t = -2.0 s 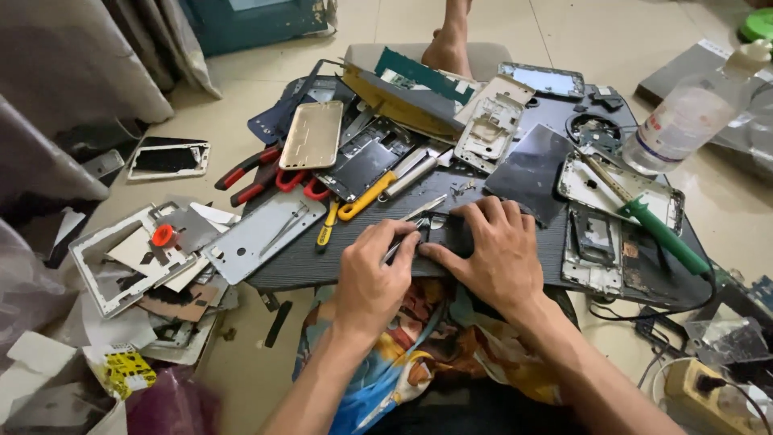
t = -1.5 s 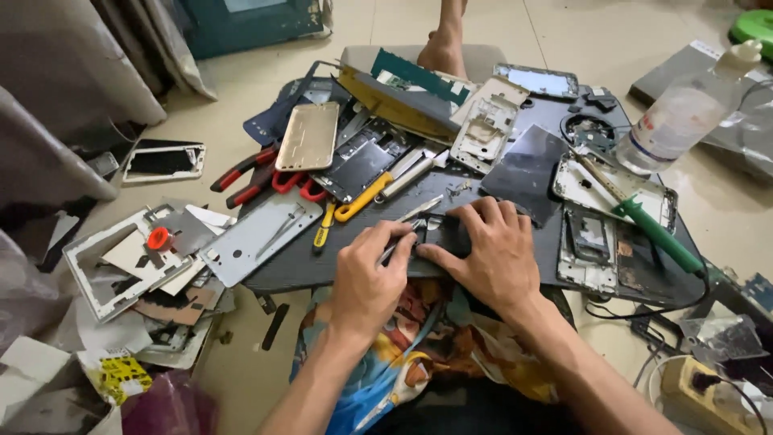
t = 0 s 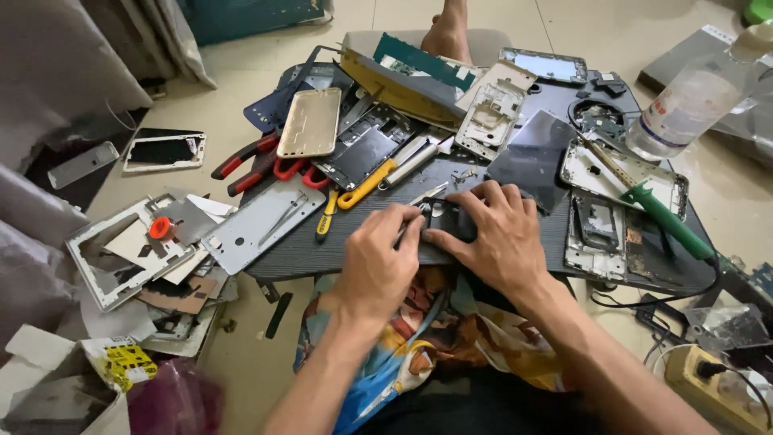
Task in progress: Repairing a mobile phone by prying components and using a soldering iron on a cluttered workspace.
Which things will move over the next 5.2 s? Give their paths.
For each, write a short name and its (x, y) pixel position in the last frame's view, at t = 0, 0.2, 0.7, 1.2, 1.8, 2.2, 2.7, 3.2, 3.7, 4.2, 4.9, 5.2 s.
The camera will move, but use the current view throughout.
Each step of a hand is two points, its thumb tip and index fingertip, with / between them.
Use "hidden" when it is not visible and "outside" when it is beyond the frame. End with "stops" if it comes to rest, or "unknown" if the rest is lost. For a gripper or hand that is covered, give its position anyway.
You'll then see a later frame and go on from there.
metal tweezers: (406, 226) (407, 237) (407, 247) (397, 237) (397, 236) (423, 217) (422, 217) (425, 222) (412, 235) (422, 207) (425, 207) (415, 221)
left hand: (420, 220)/(423, 217) (423, 227)/(423, 227) (422, 239)/(422, 241) (424, 222)/(421, 223) (421, 227)/(421, 225) (427, 233)/(429, 232) (430, 236)/(430, 234) (432, 240)/(430, 238) (427, 226)/(426, 226) (426, 221)/(423, 218) (440, 226)/(429, 221) (427, 227)/(421, 220)
right hand: (431, 235)/(452, 200) (427, 235)/(451, 199) (429, 236)/(453, 199) (429, 234)/(455, 198) (430, 233)/(457, 198) (429, 234)/(454, 198) (429, 236)/(453, 198) (428, 233)/(455, 196) (429, 238)/(452, 199) (431, 235)/(453, 198) (435, 234)/(453, 195) (430, 225)/(439, 188)

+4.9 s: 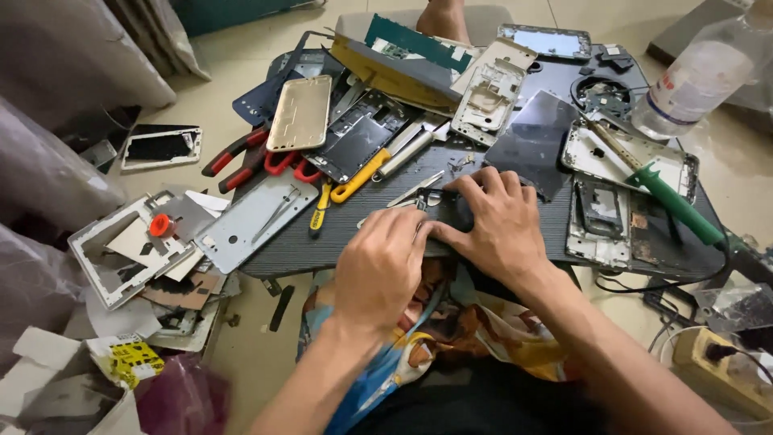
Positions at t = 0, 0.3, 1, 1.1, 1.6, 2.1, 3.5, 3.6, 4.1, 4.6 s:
metal tweezers: (419, 205) (409, 220) (380, 234) (379, 237) (394, 228) (384, 225) (389, 232) (397, 231) (419, 209) (420, 225)
left hand: (435, 224)/(424, 219) (422, 226)/(415, 218) (401, 222)/(391, 216) (404, 223)/(394, 217) (420, 215)/(412, 215) (407, 216)/(406, 216) (410, 217)/(414, 215) (414, 223)/(419, 220) (423, 221)/(425, 217) (422, 234)/(431, 231)
right hand: (433, 230)/(450, 190) (426, 222)/(434, 183) (424, 219)/(428, 203) (429, 219)/(436, 196) (432, 221)/(429, 187) (432, 215)/(428, 197) (417, 238)/(436, 191) (424, 238)/(438, 191) (430, 238)/(436, 193) (425, 230)/(438, 189)

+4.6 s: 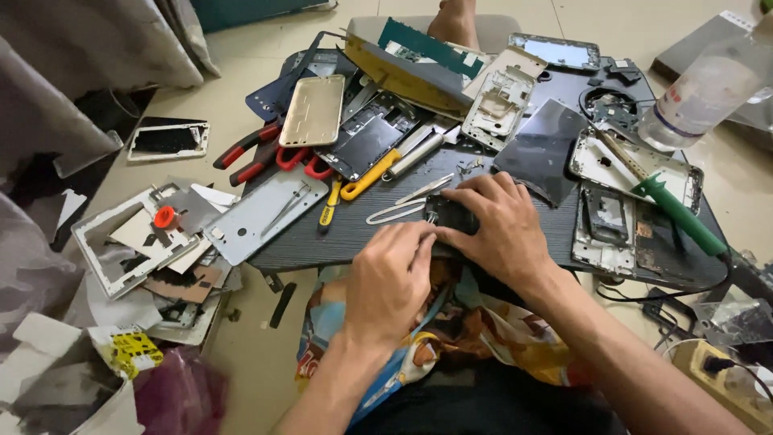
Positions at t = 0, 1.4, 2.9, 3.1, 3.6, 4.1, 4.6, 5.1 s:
metal tweezers: (429, 225) (426, 203) (402, 226) (396, 230) (423, 205) (429, 220) (428, 211) (406, 246)
left hand: (431, 234)/(439, 231) (432, 222)/(434, 217) (416, 220)/(419, 216) (411, 224)/(416, 221) (421, 221)/(430, 216) (429, 240)/(436, 235) (427, 227)/(432, 222) (423, 243)/(425, 240)

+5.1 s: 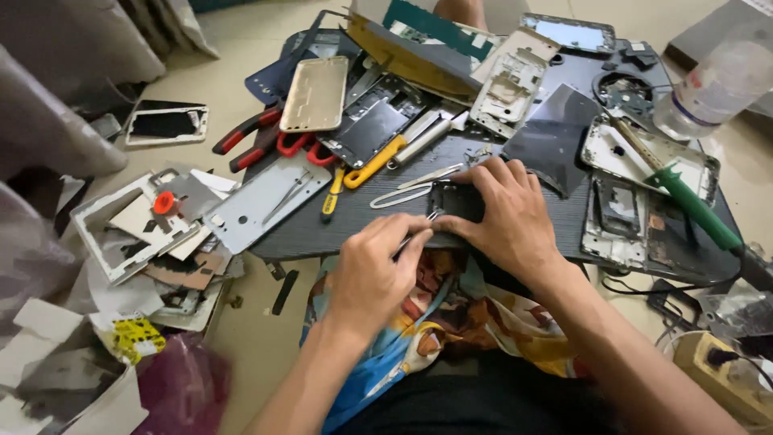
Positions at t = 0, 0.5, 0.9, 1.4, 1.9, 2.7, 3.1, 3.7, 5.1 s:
metal tweezers: (413, 236) (416, 234) (384, 215) (378, 203) (434, 202) (441, 193) (437, 206) (440, 203) (403, 205)
black opened phone chassis: (464, 202) (465, 201) (467, 201) (466, 202) (465, 202) (468, 202) (468, 199) (468, 199) (460, 185)
left hand: (431, 233)/(433, 231) (435, 230)/(437, 228) (408, 208)/(408, 203) (402, 194)/(403, 194) (443, 212)/(443, 209) (442, 208)/(443, 202) (442, 223)/(441, 218) (443, 219)/(446, 214) (430, 201)/(426, 194)
right hand: (437, 229)/(456, 180) (441, 217)/(452, 173) (440, 219)/(453, 176) (439, 217)/(453, 174) (441, 223)/(451, 176) (445, 221)/(456, 177) (446, 216)/(456, 172) (447, 216)/(458, 174) (451, 202)/(458, 196)

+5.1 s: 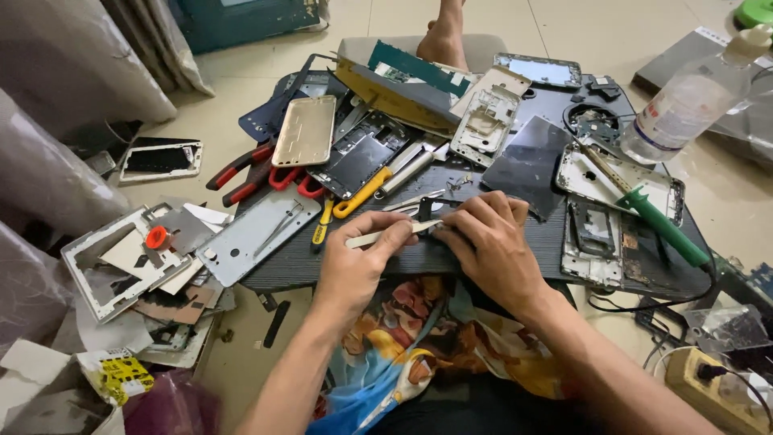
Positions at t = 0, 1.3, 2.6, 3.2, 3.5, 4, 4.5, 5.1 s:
metal tweezers: (389, 234) (416, 232) (383, 247) (400, 246) (413, 245) (396, 238) (402, 245) (395, 233)
black opened phone chassis: (442, 214) (450, 231) (457, 224) (460, 223) (461, 221) (454, 216) stops
left hand: (414, 230)/(411, 223) (422, 241)/(427, 236) (407, 235)/(411, 233) (421, 234)/(429, 233) (435, 237)/(437, 235) (419, 226)/(421, 223) (427, 234)/(433, 234) (413, 222)/(421, 222)
right hand: (435, 230)/(441, 224) (431, 244)/(441, 201) (452, 246)/(465, 195) (455, 244)/(472, 208) (455, 245)/(474, 206) (450, 248)/(475, 195) (451, 244)/(473, 203) (450, 245)/(472, 204)

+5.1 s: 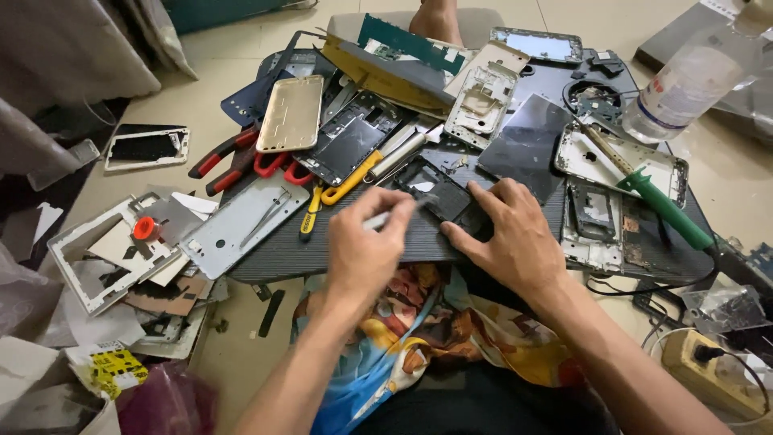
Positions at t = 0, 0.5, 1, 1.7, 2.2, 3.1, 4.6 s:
left hand: (408, 205)/(416, 205) (421, 211)/(425, 209) (425, 211)/(429, 210) (417, 200)/(419, 200) stops

